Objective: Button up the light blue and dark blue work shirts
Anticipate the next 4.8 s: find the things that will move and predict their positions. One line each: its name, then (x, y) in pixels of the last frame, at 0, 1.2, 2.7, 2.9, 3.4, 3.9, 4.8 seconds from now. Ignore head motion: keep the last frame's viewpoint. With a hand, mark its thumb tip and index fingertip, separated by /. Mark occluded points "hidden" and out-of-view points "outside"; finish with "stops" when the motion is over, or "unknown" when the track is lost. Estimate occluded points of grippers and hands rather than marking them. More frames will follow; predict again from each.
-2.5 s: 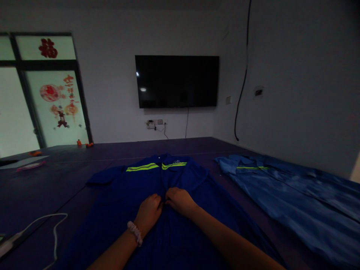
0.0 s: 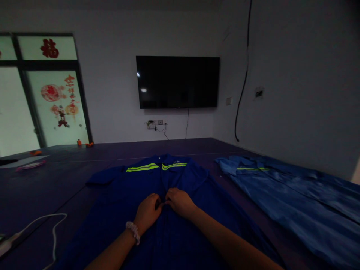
left hand: (161, 204)/(160, 207) (163, 207)/(161, 211) (163, 210)/(160, 219) stops

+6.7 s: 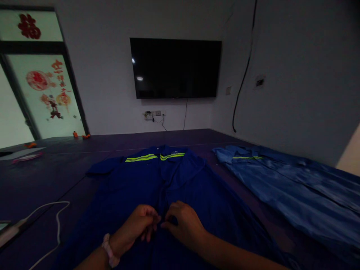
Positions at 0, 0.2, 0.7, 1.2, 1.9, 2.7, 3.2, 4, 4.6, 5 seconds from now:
left hand: (161, 216)/(158, 223) (162, 215)/(159, 221) (162, 223)/(159, 226) (163, 219)/(157, 226) (165, 233)/(156, 234) (161, 227)/(157, 234) (163, 228)/(159, 235) (163, 229)/(158, 230) (162, 230)/(157, 233) (161, 227)/(157, 235)
right hand: (163, 226)/(165, 224) (162, 227)/(164, 223) (163, 227)/(164, 230) (165, 223)/(166, 227) (167, 223)/(165, 228) (170, 223)/(161, 212) (168, 227)/(160, 220) (167, 228)/(162, 223) (167, 226)/(165, 222) (167, 224)/(165, 221)

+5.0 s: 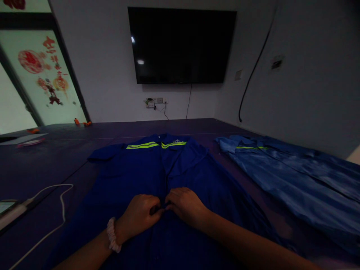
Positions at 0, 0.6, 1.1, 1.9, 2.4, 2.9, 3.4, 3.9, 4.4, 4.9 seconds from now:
left hand: (162, 210)/(157, 216) (161, 210)/(156, 217) (162, 212)/(158, 220) (164, 213)/(157, 220) (165, 210)/(160, 213) (170, 235)/(156, 226) (164, 232)/(157, 233) (168, 227)/(159, 224) (169, 226)/(159, 225) (166, 231)/(157, 232)
right hand: (167, 207)/(166, 205) (167, 207)/(167, 206) (168, 209)/(167, 205) (169, 206)/(167, 206) (172, 202)/(168, 201) (182, 183)/(176, 182) (160, 242)/(166, 241) (164, 230)/(168, 234) (163, 233)/(167, 236) (162, 231)/(163, 237)

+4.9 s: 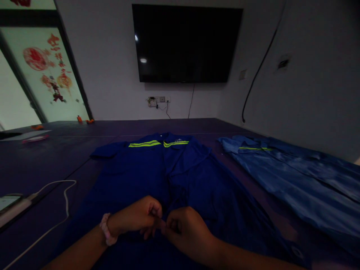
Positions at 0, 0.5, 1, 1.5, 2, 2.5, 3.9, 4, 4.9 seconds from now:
left hand: (169, 229)/(159, 230) (168, 224)/(157, 222) (168, 241)/(161, 225) (166, 243)/(161, 228) (165, 231)/(161, 228) (166, 235)/(158, 228) (162, 238)/(161, 232) (161, 238)/(160, 232) (161, 233)/(156, 233)
right hand: (164, 229)/(165, 235) (167, 230)/(167, 234) (171, 228)/(168, 235) (172, 229)/(167, 235) (171, 226)/(165, 213) (170, 230)/(164, 227) (169, 228)/(168, 223) stops

